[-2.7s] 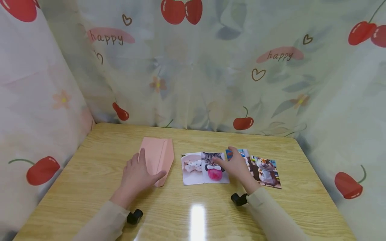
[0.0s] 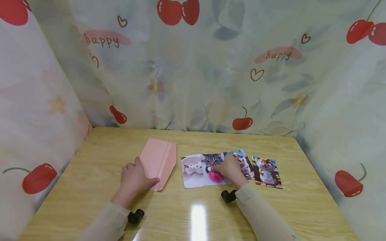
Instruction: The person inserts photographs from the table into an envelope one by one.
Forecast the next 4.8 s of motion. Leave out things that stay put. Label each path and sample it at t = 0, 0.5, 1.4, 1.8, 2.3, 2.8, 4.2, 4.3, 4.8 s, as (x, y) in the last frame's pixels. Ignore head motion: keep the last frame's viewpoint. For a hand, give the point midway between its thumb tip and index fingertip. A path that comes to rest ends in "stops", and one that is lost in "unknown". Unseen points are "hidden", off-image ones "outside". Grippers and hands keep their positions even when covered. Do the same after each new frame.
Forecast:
pink envelope: (157, 163) (157, 163) (158, 163) (160, 164) (159, 163) (158, 164) (169, 157) (169, 157) (170, 154)
photo of tabby cat with pink ball: (215, 169) (216, 169) (215, 168) (216, 168) (216, 168) (215, 166) (205, 144) (202, 145) (196, 151)
left hand: (149, 166) (149, 168) (149, 167) (153, 164) (150, 165) (149, 169) (160, 165) (160, 164) (163, 163)
right hand: (218, 160) (218, 156) (218, 157) (225, 152) (225, 151) (223, 150) (218, 139) (216, 139) (210, 144)

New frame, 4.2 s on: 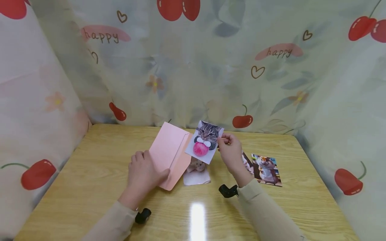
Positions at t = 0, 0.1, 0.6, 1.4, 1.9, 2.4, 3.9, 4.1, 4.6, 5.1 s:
pink envelope: (169, 155) (168, 154) (170, 152) (170, 152) (174, 153) (177, 156) (165, 156) (163, 157) stops
photo of tabby cat with pink ball: (204, 142) (202, 143) (196, 149) (189, 155) (186, 156) (186, 159) hidden hidden hidden hidden
left hand: (159, 162) (159, 162) (163, 160) (162, 161) (166, 161) (170, 165) (157, 164) (156, 164) stops
right hand: (218, 136) (216, 137) (209, 142) (200, 144) (195, 147) (191, 147) (210, 148) (207, 151) (202, 158) (201, 159)

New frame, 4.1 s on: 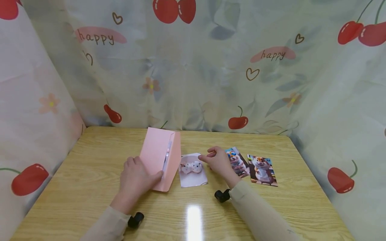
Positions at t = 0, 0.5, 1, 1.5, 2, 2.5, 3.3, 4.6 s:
pink envelope: (159, 159) (157, 158) (157, 158) (158, 159) (160, 158) (162, 159) (167, 159) (165, 157)
photo of white kittens: (192, 169) (192, 168) (193, 168) (195, 167) (205, 155) (209, 145) (207, 141) (190, 152)
right hand: (204, 153) (199, 159) (198, 160) (202, 158) (213, 147) (218, 140) (214, 137) (200, 144)

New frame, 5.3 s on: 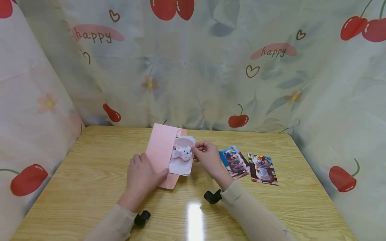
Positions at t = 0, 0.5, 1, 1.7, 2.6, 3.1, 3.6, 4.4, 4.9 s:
pink envelope: (163, 155) (165, 156) (166, 157) (171, 159) stops
right hand: (192, 146) (189, 149) (188, 151) (185, 150) (187, 149) (211, 146) (236, 150) (261, 152) (261, 158)

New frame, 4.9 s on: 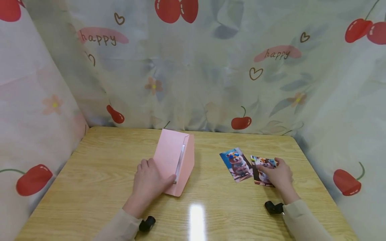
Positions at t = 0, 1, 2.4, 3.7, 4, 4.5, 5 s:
photo of hamster in white apron: (265, 171) (265, 171) (250, 153) (207, 146) (204, 147) (197, 155) (192, 160)
right hand: (264, 160) (266, 164) (257, 149) (216, 144) (212, 145) (206, 151) (201, 153)

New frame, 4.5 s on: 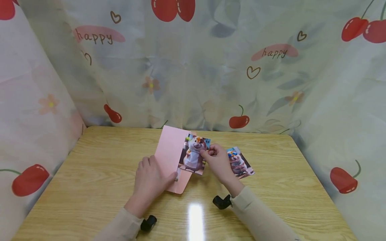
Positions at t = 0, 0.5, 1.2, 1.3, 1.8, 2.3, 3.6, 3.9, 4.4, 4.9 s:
photo of hamster in white apron: (194, 154) (189, 159) (187, 162) (187, 162) (186, 164) (185, 164) (180, 162) stops
right hand: (203, 150) (198, 153) (194, 153) (193, 153) (191, 154) (190, 154) (230, 150) (236, 152) (236, 154) (237, 157)

